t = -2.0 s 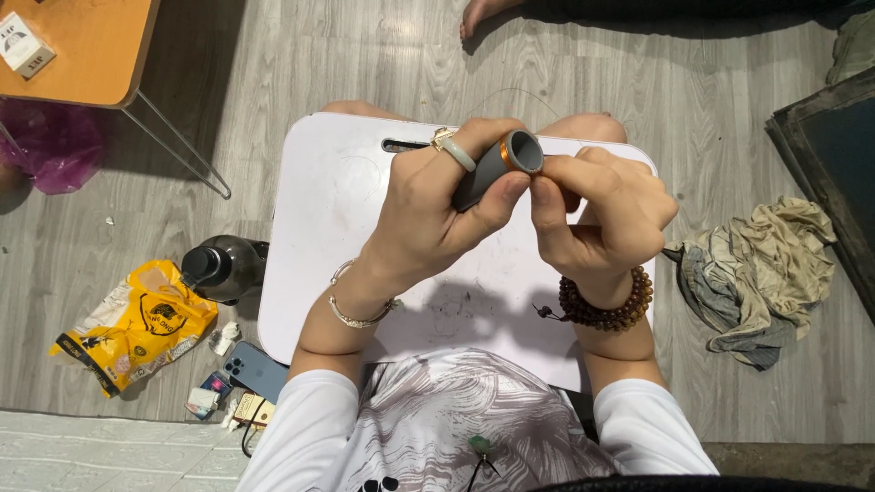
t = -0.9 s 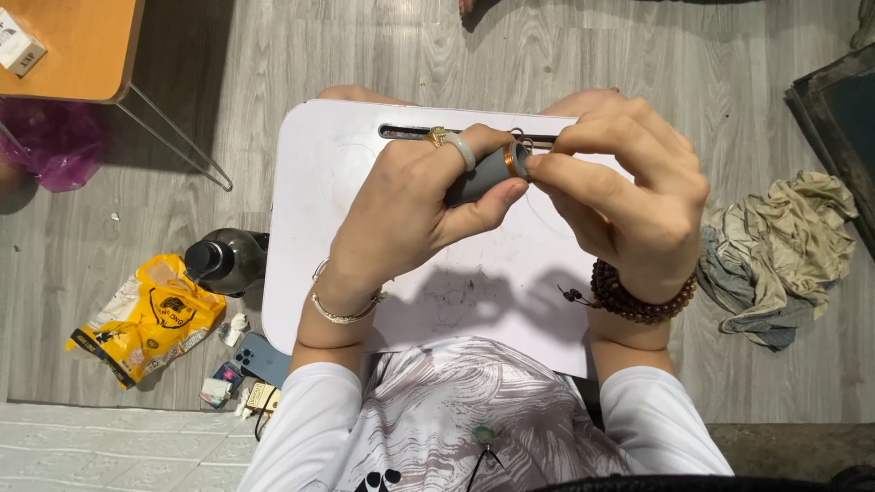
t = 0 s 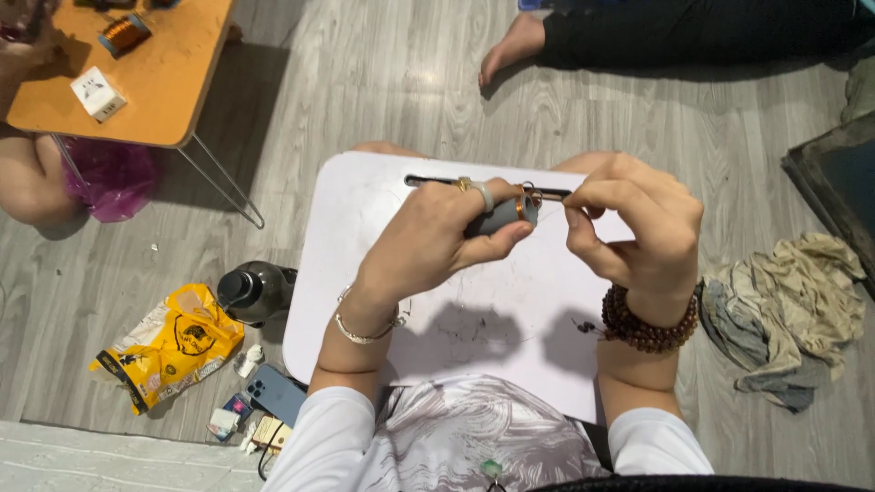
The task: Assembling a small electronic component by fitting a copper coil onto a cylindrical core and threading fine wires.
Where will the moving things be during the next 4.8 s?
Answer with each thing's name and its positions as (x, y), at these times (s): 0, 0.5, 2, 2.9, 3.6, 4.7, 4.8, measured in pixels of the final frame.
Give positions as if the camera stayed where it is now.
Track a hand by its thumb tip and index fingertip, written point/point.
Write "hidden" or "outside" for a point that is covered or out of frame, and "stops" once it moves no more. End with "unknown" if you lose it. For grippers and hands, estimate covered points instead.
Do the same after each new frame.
gray tube with copper coil windings: (503, 215) (506, 215) (483, 212) (483, 221) (498, 240) (497, 286) (496, 279)
fine copper wire strand: (554, 208) (561, 210) (509, 224) (507, 233) hidden hidden hidden
left hand: (524, 229)/(519, 207) (529, 237)/(519, 203) (513, 227)/(497, 197) (511, 242)/(499, 212) (522, 267)/(514, 215) (513, 317)/(511, 250) (513, 309)/(509, 244)
right hand: (556, 196)/(562, 203) (574, 214)/(586, 198) (508, 235)/(504, 214) (509, 240)/(489, 229) (536, 248)/(519, 237) (516, 296)/(493, 289) (521, 288)/(489, 275)

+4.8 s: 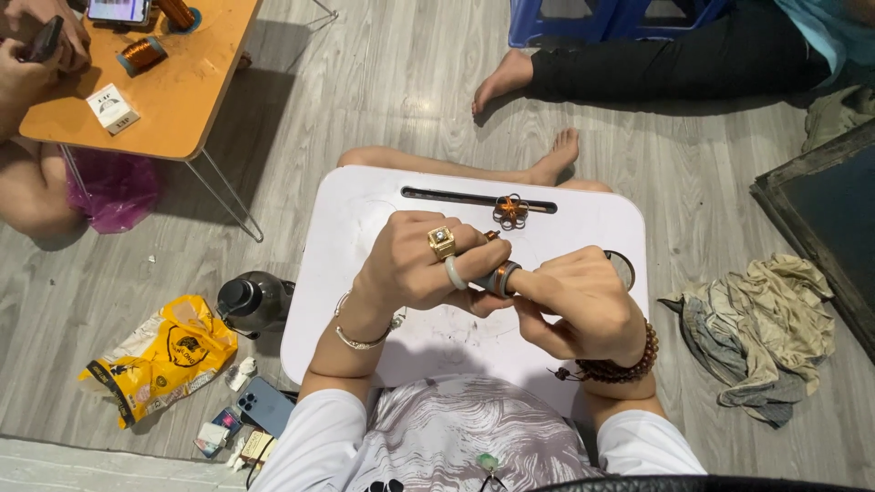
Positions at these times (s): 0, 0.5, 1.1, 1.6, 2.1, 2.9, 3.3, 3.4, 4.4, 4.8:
gray tube with copper coil windings: (495, 277) (496, 254) (434, 165) (436, 148) (425, 149) (424, 155) (440, 175) (442, 176) (500, 223) (505, 231)
fine copper wire strand: hidden hidden hidden hidden (525, 211) (556, 194) (573, 191) (575, 191) (525, 235) (540, 239)
left hand: (510, 305)/(506, 246) (520, 277)/(515, 228) (461, 167)/(456, 145) (448, 149)/(456, 131) (420, 143)/(450, 119) (431, 156)/(456, 121) (472, 197)/(477, 148) (469, 198)/(478, 149) (513, 252)/(530, 185) (520, 260)/(538, 198)
right hand: (517, 286)/(488, 273) (490, 274)/(519, 290) (460, 252)/(450, 219) (450, 267)/(441, 242) (550, 216)/(543, 213) (596, 196)/(587, 191) (619, 203)/(601, 194) (619, 198)/(606, 191) (519, 234)/(539, 221) (544, 241)/(556, 229)

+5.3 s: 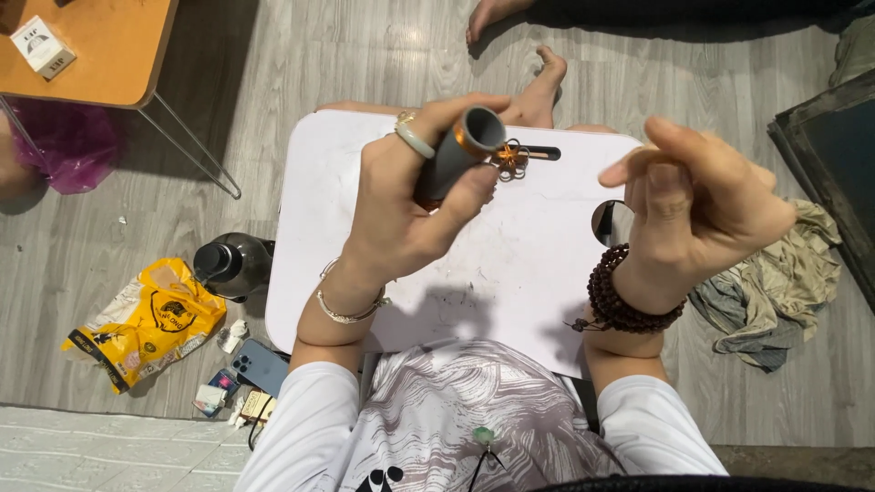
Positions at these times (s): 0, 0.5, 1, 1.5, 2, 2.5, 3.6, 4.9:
gray tube with copper coil windings: (459, 154) (476, 181) (506, 226) (476, 151) (489, 154) (499, 163) (490, 169) (492, 185)
fine copper wire strand: (547, 186) (542, 172) (530, 195) (519, 216) (515, 202) (518, 191) (505, 201) (543, 196)
left hand: (493, 180)/(501, 110) (505, 213)/(526, 139) (519, 260)/(544, 207) (486, 172)/(515, 105) (483, 172)/(521, 115) (495, 185)/(526, 130) (497, 189)/(518, 142) (509, 197)/(532, 136)
right hand: (655, 170)/(663, 130) (553, 161)/(582, 148) (564, 170)/(549, 148) (553, 222)/(535, 234) (531, 226)/(515, 231) (520, 205)/(523, 205) (505, 212)/(520, 207) (550, 195)/(565, 186)

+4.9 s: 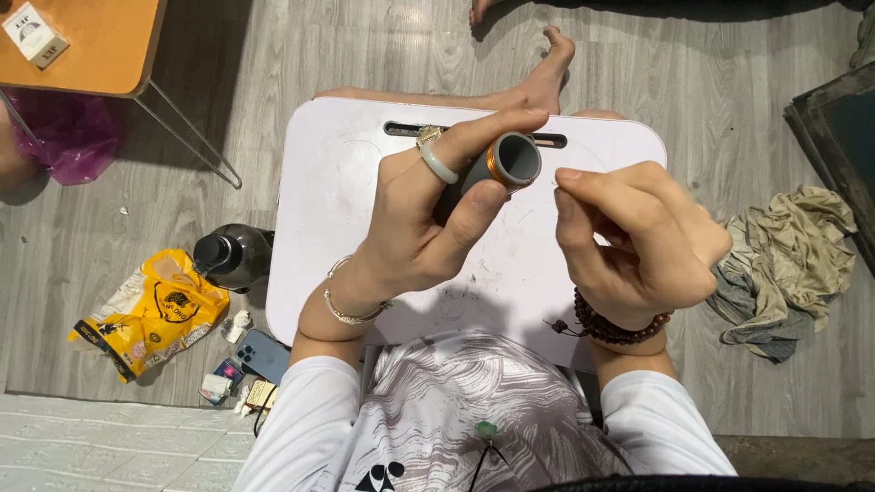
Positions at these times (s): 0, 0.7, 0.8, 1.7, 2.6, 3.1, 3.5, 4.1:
gray tube with copper coil windings: (492, 175) (487, 180) (484, 179) (497, 185) (502, 193) (495, 192) (502, 201) (465, 150)
fine copper wire strand: (545, 186) (545, 185) (542, 191) (538, 192) (549, 197) (547, 192) (544, 220) hidden
left hand: (510, 188)/(534, 122) (508, 197)/(528, 123) (506, 194)/(526, 123) (509, 213)/(537, 123) (534, 219)/(539, 154) (531, 219)/(529, 155) (539, 235)/(536, 163) (495, 173)/(497, 115)
right hand: (553, 185)/(569, 176) (554, 179)/(562, 184) (550, 186)/(558, 189) (530, 194)/(543, 192) (552, 190)/(564, 184) (553, 214)/(560, 210) (541, 226)/(548, 201) (486, 210)/(527, 125)

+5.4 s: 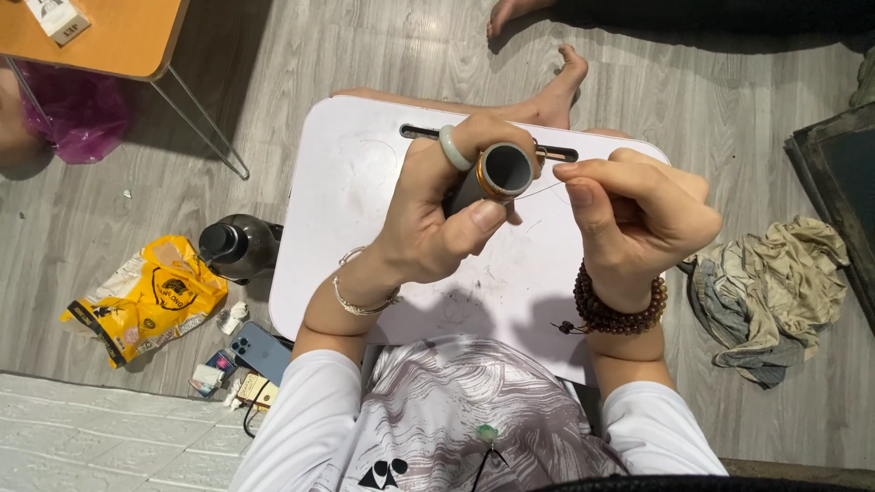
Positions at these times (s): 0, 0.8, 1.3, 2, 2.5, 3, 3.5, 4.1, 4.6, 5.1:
gray tube with copper coil windings: (492, 178) (503, 158) (487, 197) (507, 193) (508, 170) (503, 169) (507, 165) (508, 135) (504, 137) (509, 159)
fine copper wire strand: (539, 190) (546, 151) (534, 173) (560, 152) (556, 144) (547, 149) (556, 135) (554, 94) (541, 101) (553, 132)
pointed bobbin tool with copper wire: hidden hidden hidden hidden hidden hidden (466, 237) (512, 245) (494, 226) hidden
left hand: (501, 211)/(533, 166) (501, 160)/(543, 88) (491, 183)/(540, 167) (504, 166)/(559, 142) (512, 160)/(562, 121) (507, 162)/(553, 132) (517, 145)/(561, 121) (522, 105)/(561, 45) (519, 95)/(560, 45) (518, 126)/(572, 76)
right hand: (568, 181)/(571, 173) (558, 157)/(560, 155) (529, 167)/(526, 172) (554, 149)/(553, 162) (559, 144)/(568, 145) (542, 144)/(555, 149) (551, 135)/(567, 130) (549, 97)/(566, 96) (534, 119)/(539, 113) (554, 139)/(570, 136)

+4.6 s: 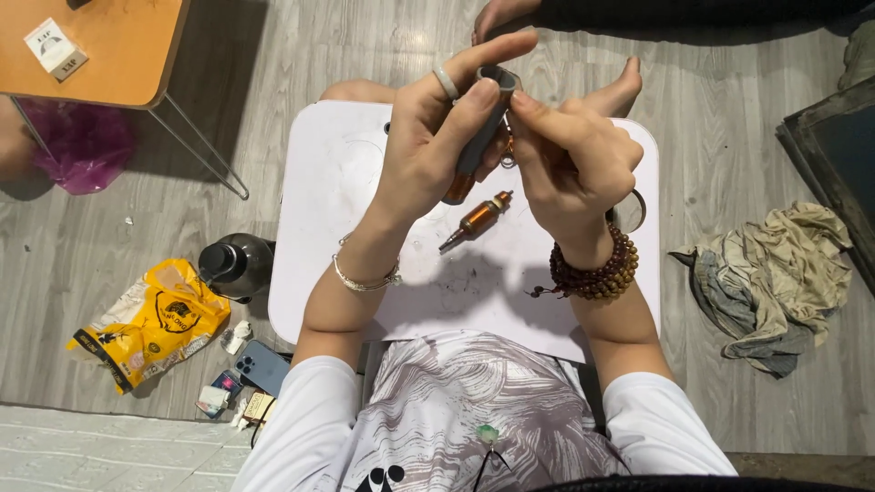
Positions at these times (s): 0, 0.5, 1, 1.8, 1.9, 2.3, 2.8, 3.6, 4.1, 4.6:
gray tube with copper coil windings: (480, 131) (484, 151) (488, 160) (491, 143) (490, 144) (488, 147) (486, 158) (499, 134) (497, 156) (507, 139)
fine copper wire strand: (514, 94) (527, 124) (531, 122) (528, 106) (527, 110) (521, 120) (521, 131) (532, 115) (534, 129) (537, 125)
left hand: (491, 89)/(526, 38) (490, 118)/(539, 66) (505, 135)/(550, 74) (487, 117)/(537, 65) (487, 119)/(536, 66) (485, 125)/(532, 76) (483, 136)/(538, 91) (489, 109)/(540, 62) (505, 139)/(543, 65) (507, 133)/(540, 58)
right hand: (510, 112)/(513, 106) (529, 131)/(544, 126) (545, 132)/(556, 127) (531, 131)/(556, 111) (529, 133)/(553, 116) (521, 137)/(533, 145) (528, 154)/(551, 143) (533, 131)/(558, 125) (540, 141)/(560, 132) (543, 135)/(567, 132)

